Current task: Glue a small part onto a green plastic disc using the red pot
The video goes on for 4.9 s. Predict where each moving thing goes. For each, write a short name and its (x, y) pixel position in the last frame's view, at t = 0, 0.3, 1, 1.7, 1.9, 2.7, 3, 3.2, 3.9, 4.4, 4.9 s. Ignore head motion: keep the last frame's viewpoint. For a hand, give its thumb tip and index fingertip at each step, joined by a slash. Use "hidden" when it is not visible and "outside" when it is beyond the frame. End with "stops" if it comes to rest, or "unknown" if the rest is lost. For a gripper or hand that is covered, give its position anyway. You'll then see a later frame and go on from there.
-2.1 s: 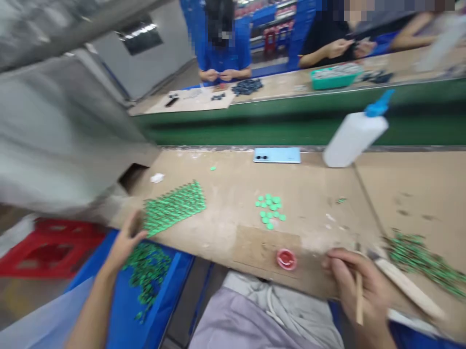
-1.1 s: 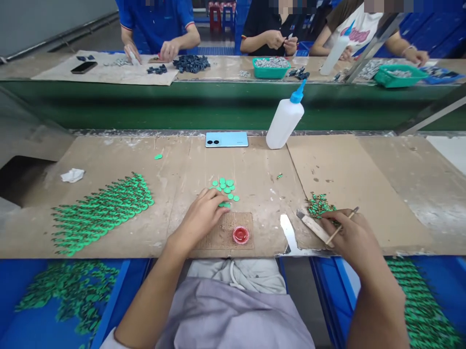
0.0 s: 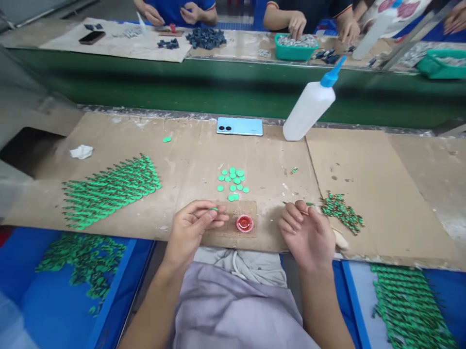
thin wooden glue brush: (322, 230) (310, 231) (326, 227) (288, 212) (277, 207) (278, 214) (272, 215) (269, 215) (286, 220) (278, 245) (274, 244)
green plastic disc: (215, 208) (205, 210) (221, 226) (221, 227) (223, 224) (221, 232) (225, 231) (225, 232) (230, 239) (237, 242) (237, 243)
small green and brown figurine: (311, 205) (294, 196) (300, 206) hidden hidden hidden hidden hidden hidden hidden hidden
left hand: (221, 211)/(218, 207) (214, 213)/(213, 206) (231, 232)/(221, 223) (233, 231)/(223, 224) (234, 229)/(231, 221) (229, 233)/(226, 228) (231, 233)/(232, 225) (231, 235)/(232, 226) (242, 244)/(229, 239) (248, 249)/(239, 241) (249, 250)/(240, 243)
right hand: (307, 206)/(303, 211) (293, 211)/(286, 213) (296, 206)/(298, 205) (301, 197)/(282, 208) (281, 206)/(280, 207) (258, 212)/(255, 223) (252, 213)/(250, 224) (249, 211)/(248, 226) (274, 219)/(265, 227) (257, 244)/(250, 249) (253, 244)/(247, 249)

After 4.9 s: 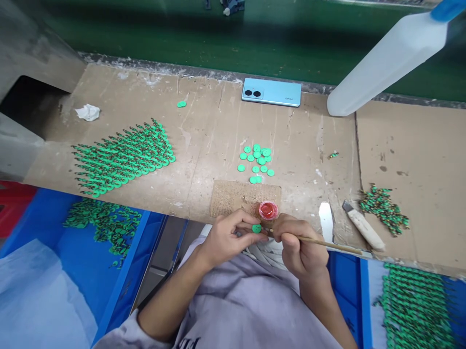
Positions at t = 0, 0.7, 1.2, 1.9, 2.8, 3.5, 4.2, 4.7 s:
thin wooden glue brush: (309, 240) (303, 255) (329, 253) (302, 209) (311, 243) (295, 257) (337, 211) (338, 236)
left hand: (271, 239)/(259, 229) (267, 234)/(261, 229) (271, 238)/(261, 228) (267, 237)/(260, 229) (270, 239)/(259, 228) (266, 234)/(262, 232) (262, 217)/(261, 218) (268, 238)/(266, 226)
right hand: (282, 236)/(271, 239) (270, 240)/(258, 242) (297, 244)/(285, 241) (280, 205)/(272, 212) (288, 237)/(277, 243) (266, 247)/(267, 252) (339, 216)/(337, 218) (314, 221)/(310, 218)

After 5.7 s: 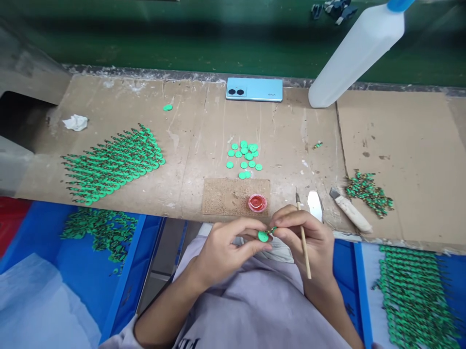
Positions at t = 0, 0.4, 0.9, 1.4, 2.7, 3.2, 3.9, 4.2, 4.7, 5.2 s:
thin wooden glue brush: (303, 238) (301, 239) (298, 242) (293, 240) (289, 236) (287, 235) (292, 236) (292, 236) (292, 235) (288, 234)
green plastic disc: (263, 237) (264, 242) (264, 253) (262, 253) (263, 248) (261, 246) (264, 247) (265, 246) stops
small green and brown figurine: (272, 231) (270, 236) (268, 244) (264, 244) (263, 239) (263, 238) (266, 240) (266, 240) (266, 238) (263, 237)
left hand: (272, 246)/(268, 233) (275, 248)/(268, 244) (276, 260)/(266, 258) (271, 259)/(249, 257) (275, 253)/(253, 251) (263, 244)/(243, 256) (277, 253)/(253, 251) (277, 252)/(254, 251) (279, 255)/(250, 248) (267, 242)/(245, 251)
right hand: (272, 231)/(276, 230) (269, 234)/(272, 235) (270, 243)/(268, 244) (266, 243)/(265, 240) (262, 237)/(267, 235) (262, 233)/(265, 231) (266, 233)/(269, 233) stops

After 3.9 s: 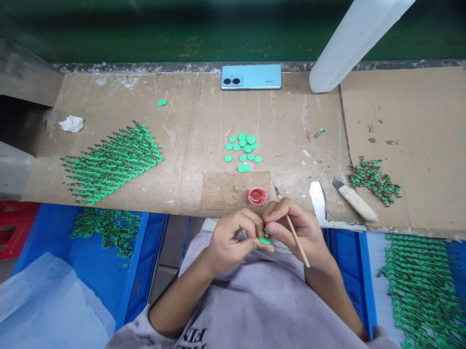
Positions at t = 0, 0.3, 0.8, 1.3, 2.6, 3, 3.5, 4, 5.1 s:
left hand: (277, 246)/(253, 244) (277, 245)/(254, 245) (280, 248)/(250, 242) (267, 235)/(246, 244) (258, 231)/(242, 247) (276, 240)/(247, 239) (276, 245)/(253, 240) (276, 244)/(249, 237) (269, 234)/(239, 243)

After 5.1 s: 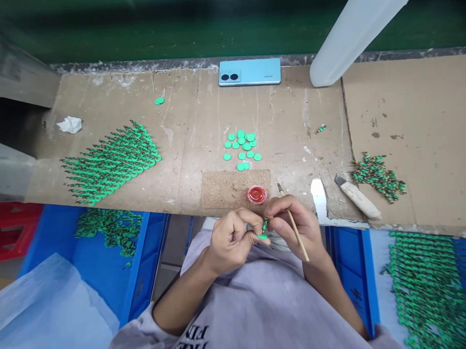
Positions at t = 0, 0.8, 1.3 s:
thin wooden glue brush: (293, 224) (296, 240) (296, 237)
left hand: (269, 234)/(238, 243) (259, 227)/(245, 230) (262, 229)/(240, 231)
right hand: (270, 222)/(269, 220) (267, 230)/(265, 236) (269, 229)/(269, 233)

